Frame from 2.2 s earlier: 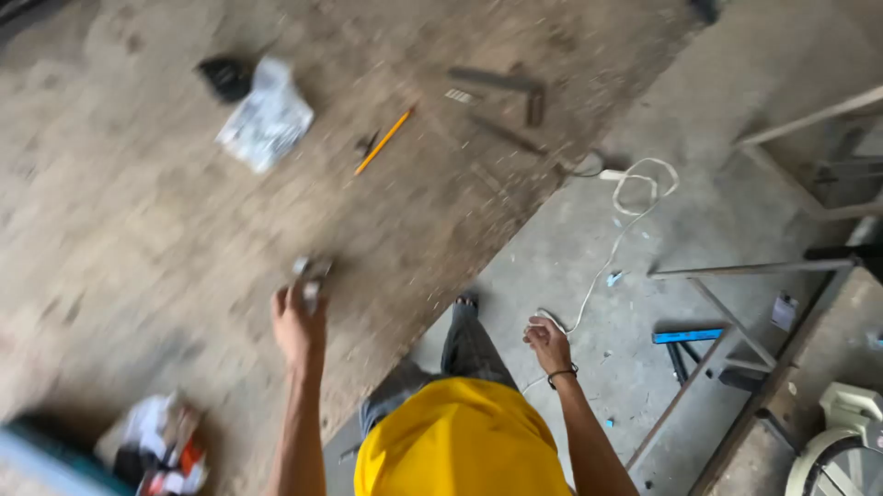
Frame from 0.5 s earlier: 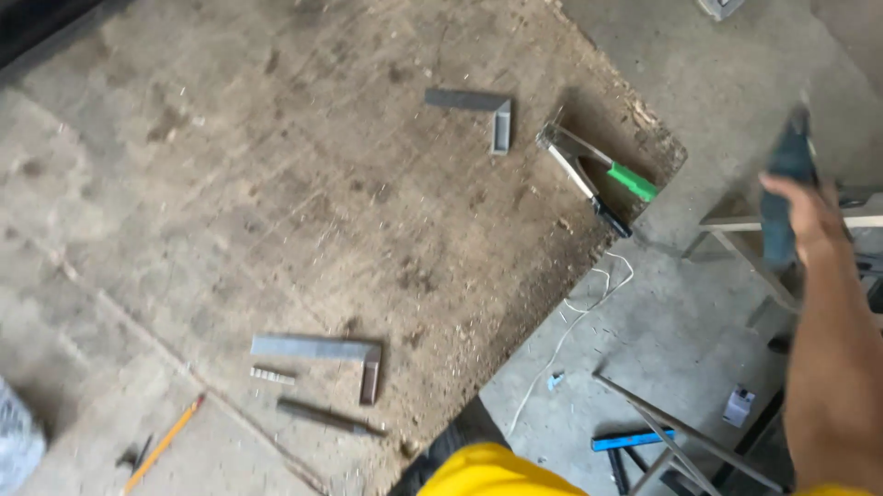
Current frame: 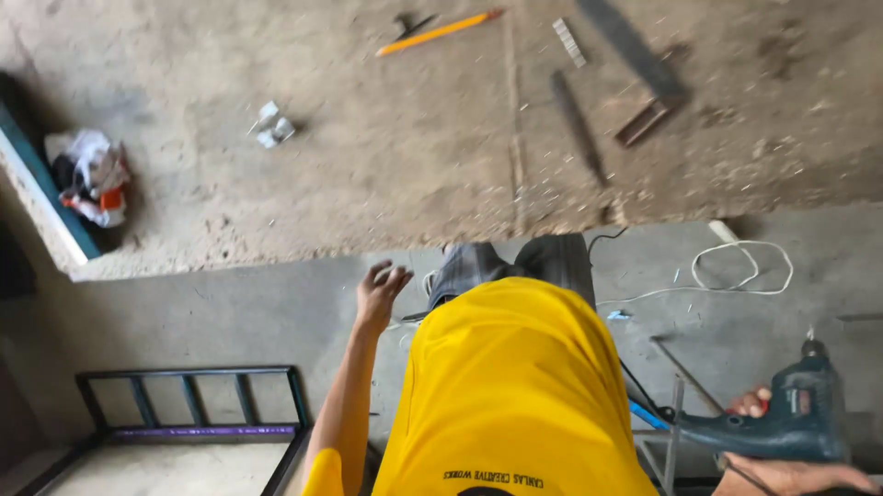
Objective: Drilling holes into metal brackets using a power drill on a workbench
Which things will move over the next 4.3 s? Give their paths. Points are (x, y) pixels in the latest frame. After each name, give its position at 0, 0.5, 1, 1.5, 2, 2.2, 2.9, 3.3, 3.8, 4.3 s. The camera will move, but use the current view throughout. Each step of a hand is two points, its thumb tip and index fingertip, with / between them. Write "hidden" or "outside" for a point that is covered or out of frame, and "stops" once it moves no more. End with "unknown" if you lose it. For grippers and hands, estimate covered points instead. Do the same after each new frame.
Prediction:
teal power drill: (797, 411) (621, 359) (455, 306) (402, 310) (395, 308) (385, 302) (371, 292) stops
left hand: (397, 268)/(392, 264) (409, 254)/(397, 261) (409, 242)/(423, 249) (411, 244)/(425, 249) (412, 243)/(426, 249) (402, 241)/(419, 250) (413, 246)/(424, 259) stops
right hand: (863, 486)/(800, 399) (612, 427)/(660, 341) (463, 348)/(465, 289) (409, 350)/(411, 296) (400, 352)/(401, 295) (386, 338)/(394, 280) (366, 326)/(379, 267) (360, 326)/(376, 267) (361, 331)/(369, 268) (367, 333)/(376, 268)

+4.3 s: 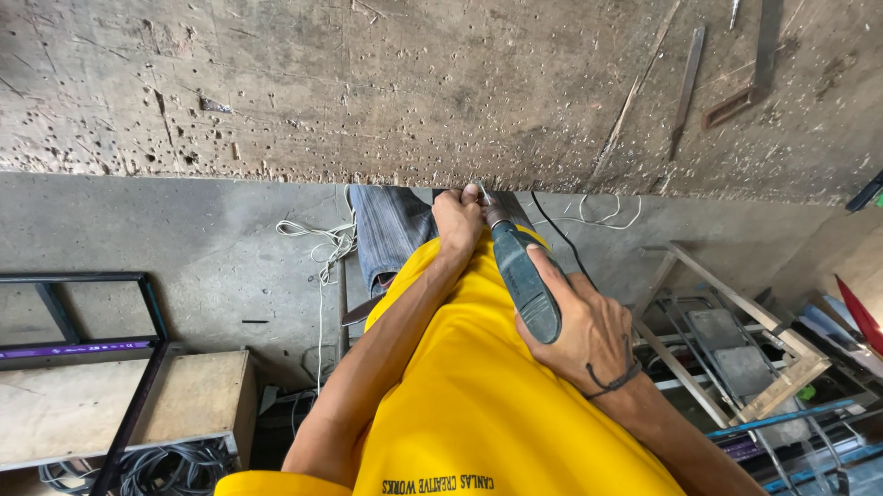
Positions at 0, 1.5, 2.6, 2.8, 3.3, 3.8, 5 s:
teal power drill: (523, 276) (529, 279) (568, 290) (553, 282) (545, 279) (539, 279) (517, 273)
left hand: (475, 186)/(479, 203) (471, 185)/(477, 201) (483, 190)/(493, 197) (489, 185)/(499, 196) (482, 187)/(495, 191) (486, 188)/(496, 192) (490, 190)/(495, 202)
right hand: (522, 318)/(532, 242) (532, 321)/(531, 245) (560, 330)/(579, 267) (548, 319)/(563, 257) (540, 319)/(555, 257) (535, 319)/(548, 254) (512, 316)/(525, 238)

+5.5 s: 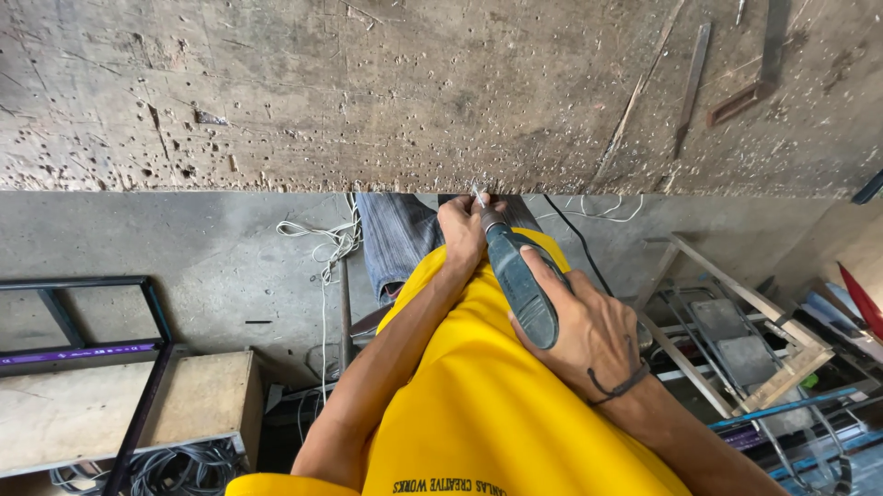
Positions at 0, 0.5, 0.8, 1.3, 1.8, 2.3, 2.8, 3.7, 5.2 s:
teal power drill: (520, 281) (514, 271) (573, 298) (630, 306) (654, 316) (623, 315) (570, 303) (541, 288) (525, 284)
small metal angle bracket: (479, 189) (479, 186) (481, 193) (469, 172) (462, 85) stops
small metal angle bracket: hidden hidden hidden outside (365, 10) (477, 223) (481, 200) (473, 191) (468, 189)
left hand: (485, 196)/(491, 207) (486, 197)/(490, 213) (484, 193)/(481, 218) (499, 179)/(487, 208) (361, 2)/outside (464, 212)/(449, 210) (472, 194)/(474, 203) (470, 189)/(469, 197) (466, 189)/(470, 203)
right hand: (514, 322)/(525, 245) (517, 312)/(518, 236) (568, 340)/(589, 271) (620, 347)/(653, 285) (641, 351)/(673, 295) (617, 350)/(638, 292) (562, 341)/(581, 282) (536, 328)/(550, 262) (517, 322)/(529, 250)

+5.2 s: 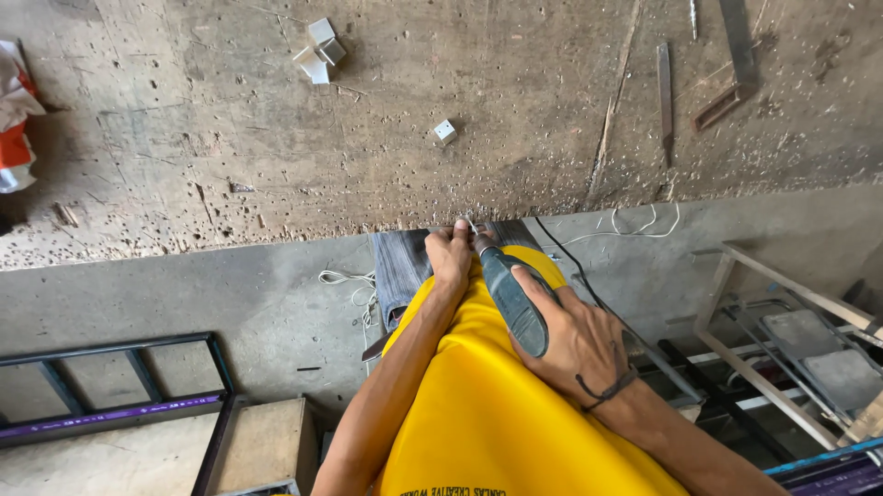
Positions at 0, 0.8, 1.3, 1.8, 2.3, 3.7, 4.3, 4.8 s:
teal power drill: (515, 296) (512, 296) (531, 305) (547, 317) (548, 312) (521, 306) (500, 297) (499, 291)
right hand: (512, 332)/(515, 265) (513, 337)/(511, 267) (537, 345)/(538, 277) (545, 355)/(554, 291) (545, 349)/(554, 287) (521, 341)/(526, 278) (499, 336)/(505, 269) (495, 329)/(503, 261)

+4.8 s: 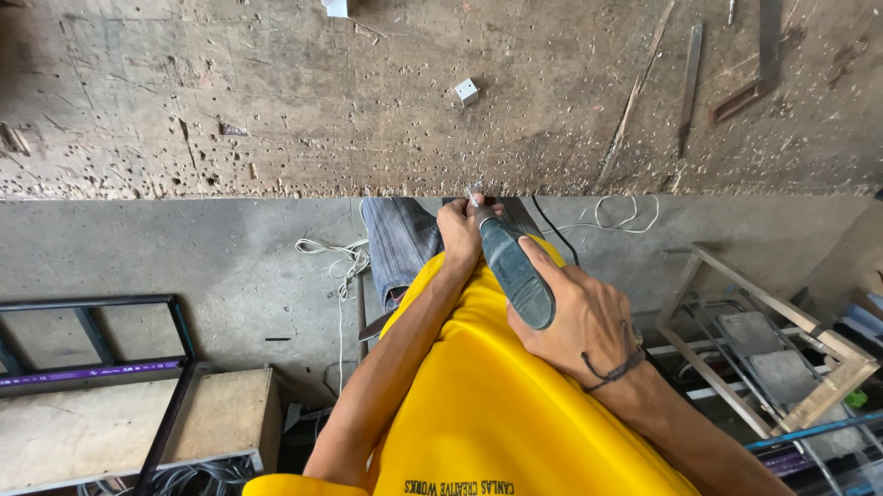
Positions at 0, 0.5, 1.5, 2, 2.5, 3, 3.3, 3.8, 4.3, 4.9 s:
teal power drill: (516, 269) (514, 269) (513, 273) (516, 270) (609, 283) (634, 292) (642, 285) (619, 294) (586, 306) (574, 294)
small metal angle bracket: (476, 190) (476, 191) (475, 191) (478, 190) (472, 193) (475, 114) stops
small metal angle bracket: (335, 8) (335, 8) (335, 8) (335, 8) (335, 8) (335, 6) (351, 81) (444, 222) (471, 187) (477, 188)
left hand: (488, 193)/(495, 213) (488, 193)/(493, 212) (489, 191)/(497, 213) (481, 196)/(489, 215) (481, 196)/(489, 222) (349, 3)/outside (362, 73)/(369, 48) (449, 218)/(437, 210) (468, 192)/(450, 190) (475, 193)/(483, 201)
right hand: (509, 308)/(523, 238) (511, 311)/(520, 237) (518, 317)/(515, 240) (519, 311)/(517, 237) (600, 323)/(626, 258) (624, 329)/(650, 268) (631, 323)/(658, 262) (615, 329)/(632, 270) (585, 347)/(597, 289) (570, 333)/(588, 273)

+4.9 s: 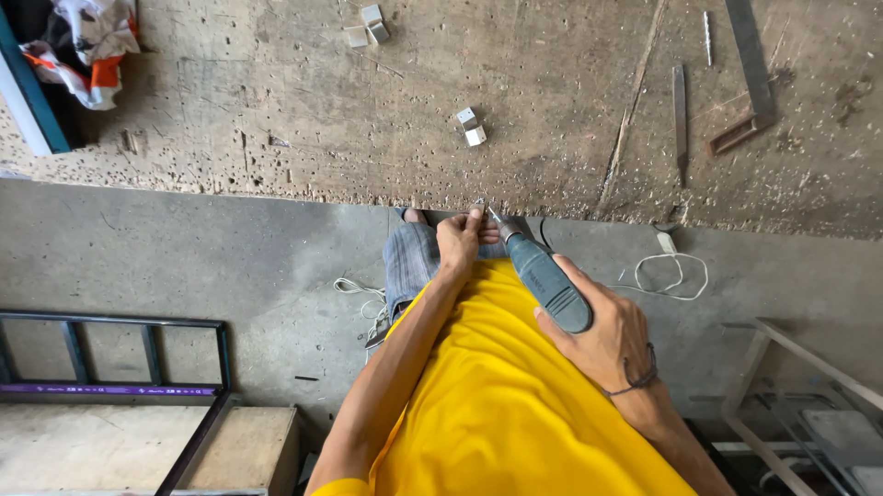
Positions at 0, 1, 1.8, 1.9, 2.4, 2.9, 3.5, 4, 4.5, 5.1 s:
teal power drill: (546, 278) (515, 267) (505, 263) (506, 262) (503, 262) (505, 262) (507, 259) (504, 259) (541, 262) (546, 282)
left hand: (477, 208)/(486, 219) (474, 205)/(484, 220) (474, 215)/(482, 229) (475, 213)/(482, 228) (476, 216)/(481, 232) (476, 216)/(483, 232) (475, 215)/(481, 231) (478, 213)/(481, 230) (472, 205)/(483, 226) (495, 206)/(490, 222)
right hand: (544, 318)/(559, 257) (509, 302)/(524, 241) (504, 301)/(513, 233) (503, 299)/(515, 233) (500, 299)/(512, 233) (502, 301)/(512, 235) (504, 296)/(514, 231) (502, 299)/(507, 230) (538, 299)/(556, 235) (540, 323)/(556, 259)

